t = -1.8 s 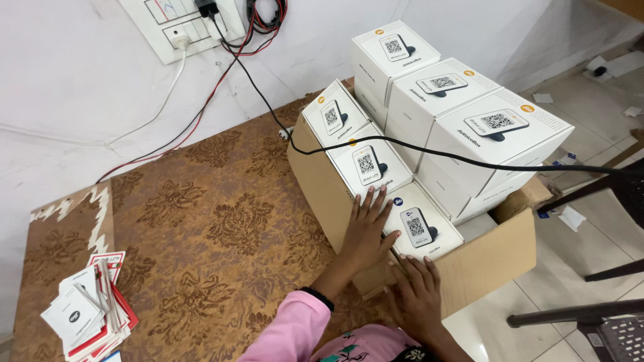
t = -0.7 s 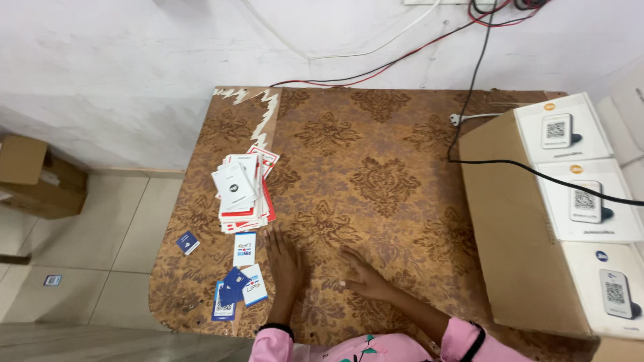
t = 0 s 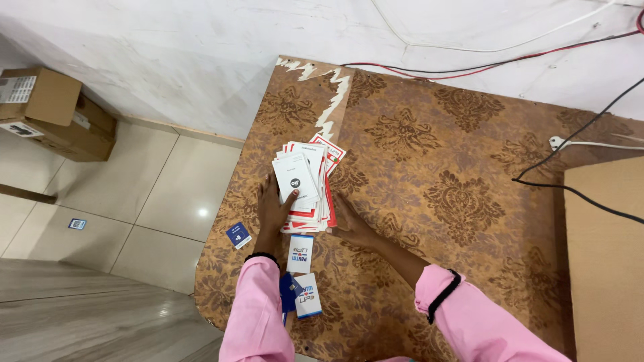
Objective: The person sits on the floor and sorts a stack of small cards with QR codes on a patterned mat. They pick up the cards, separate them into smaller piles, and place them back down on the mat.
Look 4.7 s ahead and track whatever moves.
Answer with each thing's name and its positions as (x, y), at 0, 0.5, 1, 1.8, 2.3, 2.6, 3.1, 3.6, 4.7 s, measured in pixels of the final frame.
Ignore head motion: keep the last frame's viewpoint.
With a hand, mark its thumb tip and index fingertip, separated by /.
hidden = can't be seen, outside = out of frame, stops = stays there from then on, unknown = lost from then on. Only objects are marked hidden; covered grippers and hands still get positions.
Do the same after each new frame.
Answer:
pile of red and white QR cards: (305, 185) (308, 186) (372, 197) (467, 260) (487, 281) (486, 283) (491, 285) (498, 285) (496, 292)
left hand: (297, 192)/(273, 173) (304, 191)/(281, 173) (371, 207)/(345, 183) (474, 279)/(451, 246) (493, 300)/(467, 268) (451, 263)/(435, 239) (457, 270)/(447, 244) (468, 278)/(459, 251) (491, 302)/(475, 269)
right hand: (326, 230)/(336, 193) (311, 205)/(330, 176) (373, 214)/(394, 191) (484, 280)/(503, 262) (512, 306)/(525, 286) (502, 305)/(528, 285) (508, 307)/(537, 288) (509, 312)/(543, 289) (502, 314)/(535, 290)

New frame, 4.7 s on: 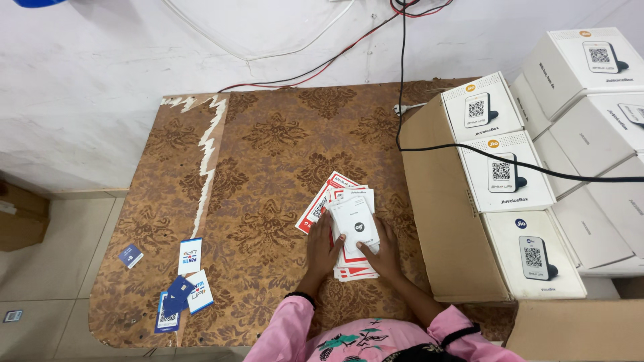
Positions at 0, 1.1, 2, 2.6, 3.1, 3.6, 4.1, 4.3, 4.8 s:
pile of red and white QR cards: (346, 225) (346, 217) (347, 225) (361, 237) (361, 243) (361, 245) (362, 242) (366, 247) (366, 247)
left hand: (343, 234)/(326, 211) (322, 211)/(306, 204) (330, 233)/(320, 216) (354, 262)/(350, 259) (331, 250)/(335, 258) (331, 251)/(337, 259) (330, 250)/(335, 256) (323, 247)/(331, 251) (328, 248)/(334, 250)
right hand: (359, 244)/(375, 215) (344, 263)/(369, 219) (345, 265)/(369, 221) (369, 277)/(385, 226) (357, 263)/(369, 236) (361, 250)/(378, 222) (372, 236)/(378, 223) (377, 236)/(369, 222) (362, 240)/(345, 220)

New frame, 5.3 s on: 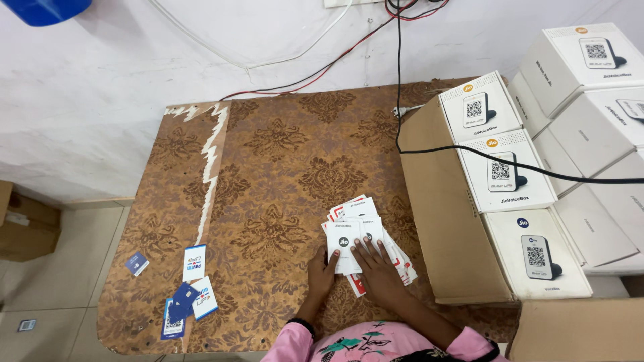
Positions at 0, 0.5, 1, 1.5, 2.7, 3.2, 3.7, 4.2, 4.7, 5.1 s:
left hand: (337, 251)/(337, 249) (328, 250)/(330, 249) (341, 252)/(343, 246) (345, 256)/(340, 244) (344, 257)/(335, 246) (349, 261)/(339, 246) (339, 255)/(332, 241) (339, 253)/(333, 241) (341, 255)/(334, 241) (335, 253)/(329, 238)
right hand: (362, 276)/(354, 248) (357, 273)/(364, 242) (383, 252)/(377, 247) (367, 258)/(365, 252) (383, 247)/(387, 244) (365, 261)/(364, 253) (370, 256)/(387, 247) (387, 244)/(391, 246) (371, 253)/(389, 241) (381, 245)/(388, 247)

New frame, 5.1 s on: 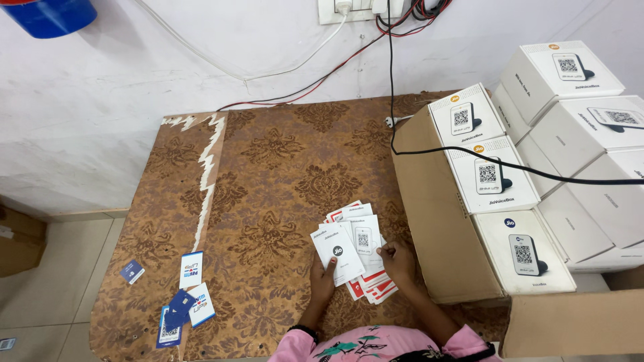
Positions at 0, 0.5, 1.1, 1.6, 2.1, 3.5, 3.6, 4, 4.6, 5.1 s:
bunch of white Jio leaflets: (337, 253) (336, 254) (344, 255) (337, 250) (339, 252) (367, 231) (368, 229) (370, 234) (362, 245) (425, 237)
left hand: (334, 258)/(328, 244) (335, 257)/(331, 247) (342, 262)/(332, 247) (331, 262)/(318, 244) (332, 264)/(324, 246) (363, 242)/(354, 229) (365, 241)/(356, 224) (361, 236)/(360, 217) (353, 249)/(350, 231) (411, 257)/(398, 218)
right hand: (378, 250)/(385, 252) (376, 251)/(381, 252) (370, 256)/(387, 244) (373, 250)/(388, 243) (386, 247)/(390, 242) (379, 237)/(381, 225) (381, 234)/(383, 225) (374, 236)/(375, 231) (373, 252)/(380, 235) (438, 256)/(450, 241)

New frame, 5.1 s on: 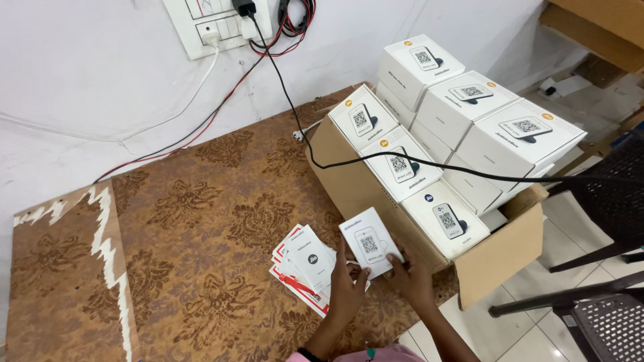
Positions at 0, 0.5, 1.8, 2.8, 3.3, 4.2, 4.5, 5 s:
bunch of white Jio leaflets: (370, 242) (441, 222) stops
bunch of white Jio leaflets: hidden hidden hidden (309, 276) (295, 277) (287, 281) (293, 282) (292, 284)
left hand: (367, 269)/(343, 237) (439, 246)/(411, 210) (337, 286)/(322, 268) (306, 289)/(304, 290) (293, 291)/(299, 298) (286, 294)/(262, 285) (290, 290)/(277, 277) (283, 294)/(277, 287)
right hand: (388, 258)/(393, 239) (463, 231)/(468, 215) (353, 286)/(352, 266) (324, 291)/(327, 269) (326, 287)/(328, 267) (326, 277)/(321, 263) (311, 308)/(304, 289) (323, 299)/(327, 273)

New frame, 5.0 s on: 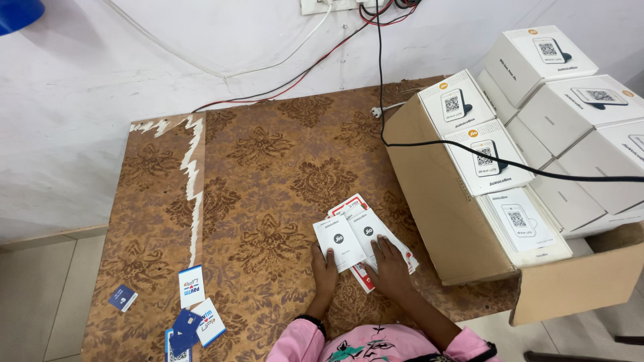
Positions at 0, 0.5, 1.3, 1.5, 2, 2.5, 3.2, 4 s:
right hand: (365, 264)/(375, 242) (378, 248)/(376, 239) (369, 255)/(390, 228) (372, 251)/(391, 229) (387, 233)/(389, 231) (371, 252)/(377, 237) (379, 257)/(393, 237) (391, 252)/(399, 243)

